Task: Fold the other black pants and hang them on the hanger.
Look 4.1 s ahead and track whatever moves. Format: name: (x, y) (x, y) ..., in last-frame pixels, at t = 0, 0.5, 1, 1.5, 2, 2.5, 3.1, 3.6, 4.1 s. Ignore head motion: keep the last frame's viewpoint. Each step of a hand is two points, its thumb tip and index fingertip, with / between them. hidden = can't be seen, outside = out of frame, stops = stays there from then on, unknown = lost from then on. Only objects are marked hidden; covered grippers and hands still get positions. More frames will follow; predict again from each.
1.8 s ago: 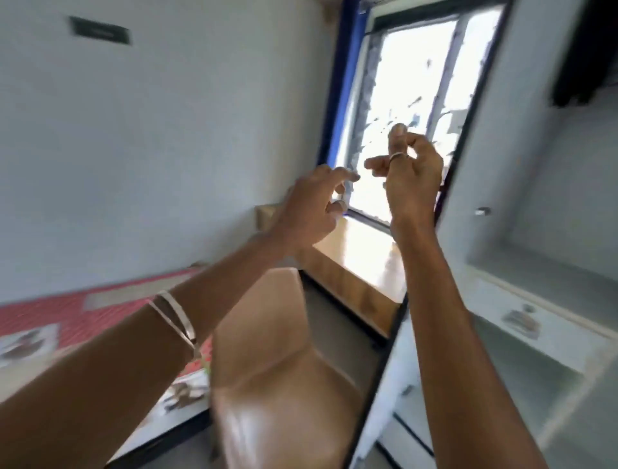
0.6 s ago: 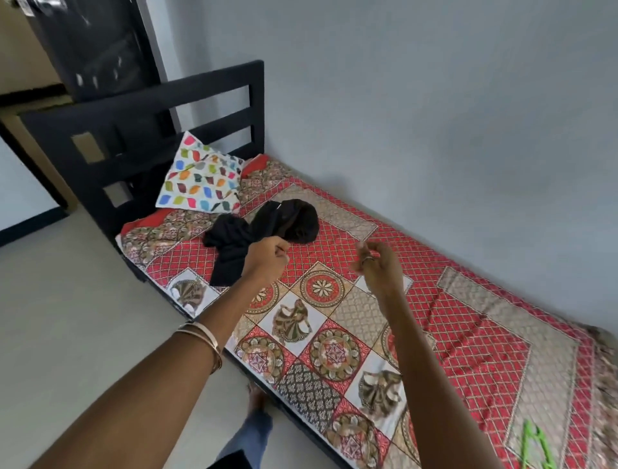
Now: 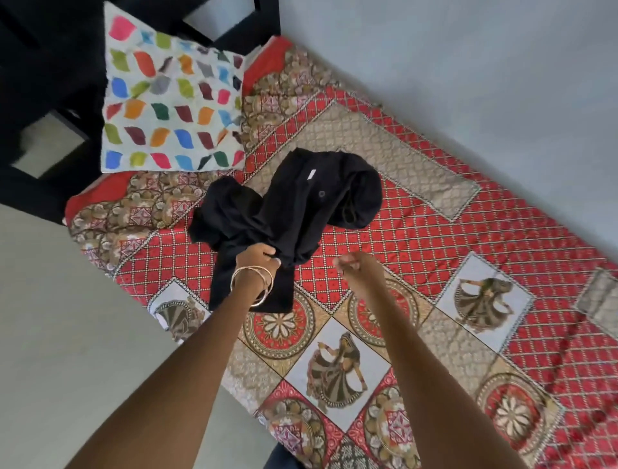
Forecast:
black pants: (280, 215) (276, 217) (278, 275) (302, 260) (384, 262) outside hidden hidden hidden
left hand: (277, 263)/(274, 256) (247, 192)/(255, 201) (271, 253)/(241, 237) (256, 231)/(230, 229) outside unknown
right hand: (332, 258)/(338, 259) (287, 241)/(282, 241) (331, 247)/(335, 255) (362, 245)/(362, 235) outside unknown

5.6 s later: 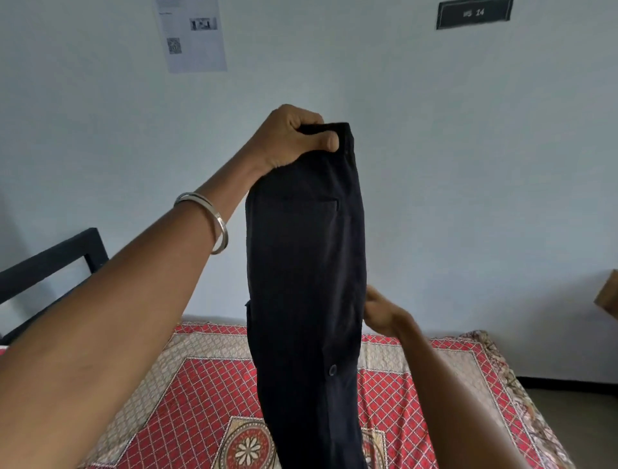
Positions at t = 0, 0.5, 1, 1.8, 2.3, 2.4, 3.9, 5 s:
black pants: (307, 305) (294, 308) (285, 306) (341, 322) (286, 382) (267, 421) outside outside
left hand: (346, 139)/(316, 154) (272, 137)/(263, 148) (288, 124)/(283, 139) (246, 248)/(242, 229) (162, 358)/(167, 341) (149, 410)/(155, 391) outside outside
right hand: (353, 311)/(333, 296) (333, 313)/(339, 284) (333, 314)/(321, 304) (380, 308)/(385, 299) (300, 416)/(297, 408) outside outside outside

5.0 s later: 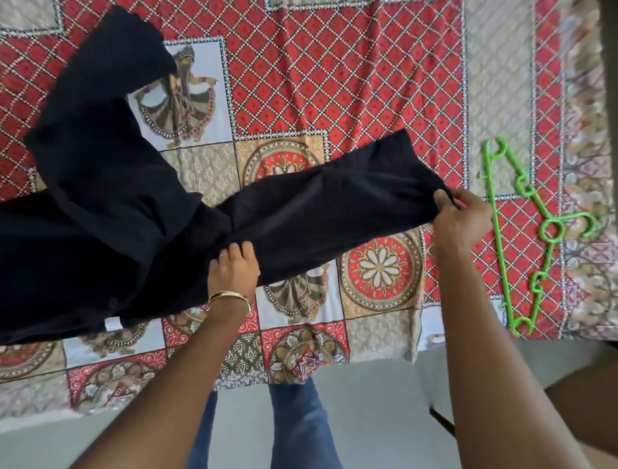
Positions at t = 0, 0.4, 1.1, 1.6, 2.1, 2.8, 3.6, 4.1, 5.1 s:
black pants: (198, 242) (207, 247) (197, 248) (198, 251) (186, 253) (201, 255) (171, 257) (171, 258) (240, 262)
left hand: (246, 290)/(241, 270) (263, 301)/(262, 304) (242, 280)/(208, 243) (237, 323)/(234, 258) (230, 316)/(217, 267) (259, 285)/(246, 268) (109, 159)/(117, 150) (243, 293)/(239, 272) (305, 292)/(333, 237)
right hand: (434, 191)/(438, 191) (494, 209)/(482, 221) (445, 227)/(455, 232) (371, 235)/(382, 215) (366, 213)/(389, 207) (337, 283)/(386, 236) (285, 246)/(287, 246) (341, 261)/(307, 253) (461, 265)/(470, 253)

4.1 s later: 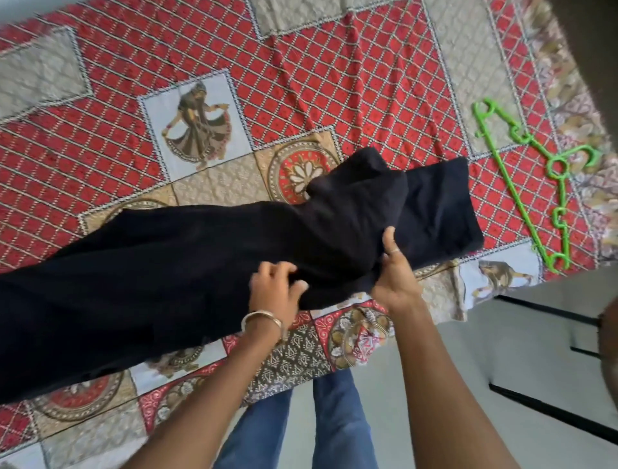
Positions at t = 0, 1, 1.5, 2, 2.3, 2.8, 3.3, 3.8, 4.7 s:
black pants: (227, 271) (290, 261) (291, 259) (275, 265) (275, 265) (259, 266) (166, 286) (163, 292) (142, 300)
left hand: (303, 283)/(294, 267) (354, 277)/(370, 218) (367, 289)/(382, 221) (348, 259)/(337, 222) (330, 291)/(312, 242) (324, 291)/(314, 278) (14, 344)/(65, 326) (71, 329)/(49, 348) (22, 380)/outside
right hand: (388, 230)/(354, 232) (493, 211)/(496, 205) (468, 225)/(489, 211) (373, 250)/(372, 215) (442, 230)/(478, 214) (383, 253)/(402, 251) (189, 355)/(159, 331) (148, 379)/(114, 373) (214, 304)/(229, 277)

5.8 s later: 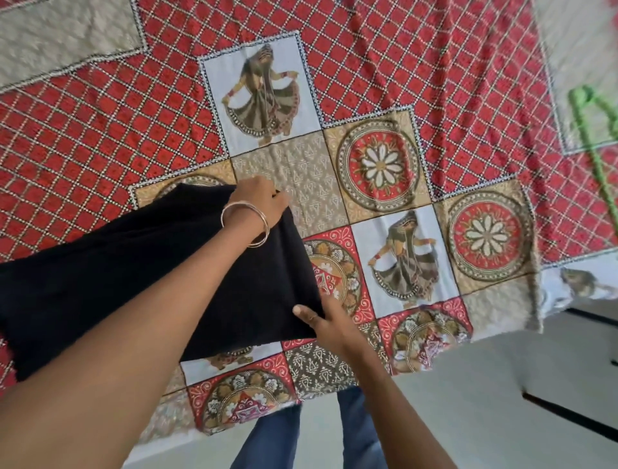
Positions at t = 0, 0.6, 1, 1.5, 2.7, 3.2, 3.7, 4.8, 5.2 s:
black pants: (188, 271) (187, 270) (199, 269) (181, 273) (253, 218) (400, 200) (439, 199) (439, 199) (419, 195)
green plastic hanger: (599, 145) (599, 145) (599, 145) (599, 145) (599, 145) (599, 145) outside (410, 210) (402, 204)
left hand: (286, 194)/(268, 211) (293, 206)/(278, 201) (288, 171)/(291, 172) (88, 330)/(82, 369) (111, 278)/(121, 250) (355, 263)/(306, 278) (461, 238)/(458, 205) (427, 205)/(411, 201) (421, 201)/(421, 197)
right hand: (294, 304)/(296, 291) (294, 285)/(298, 263) (314, 279)/(308, 297) (314, 239)/(318, 259) (371, 240)/(369, 221) (519, 247)/(503, 262) outside (475, 288)/(482, 268) (555, 247)/(551, 252)

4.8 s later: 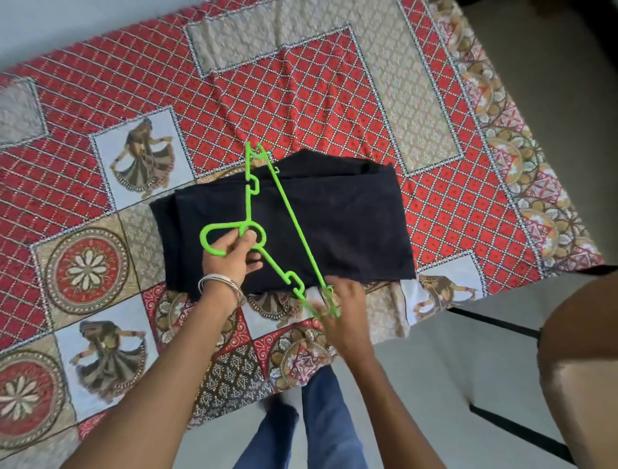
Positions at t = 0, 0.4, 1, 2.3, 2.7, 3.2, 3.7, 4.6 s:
black pants: (290, 224) (289, 221) (261, 222) (247, 226) (250, 224) (229, 227) (224, 228) (220, 227)
green plastic hanger: (272, 235) (269, 232) (256, 234) (353, 241) (345, 204) (327, 221) (330, 226) (330, 226)
left hand: (251, 232)/(249, 228) (250, 228)/(252, 225) (240, 224)/(241, 220) (280, 217)/(282, 204) (254, 216)/(255, 187) (177, 203)/(180, 217) (144, 191)/(144, 204) (226, 246)/(213, 218)
right hand: (310, 298)/(326, 280) (395, 253)/(404, 257) (281, 273)/(280, 233) (361, 233)/(353, 237) (353, 205)/(351, 200) (327, 213)/(322, 216) (331, 214)/(326, 224) (327, 208)/(314, 218)

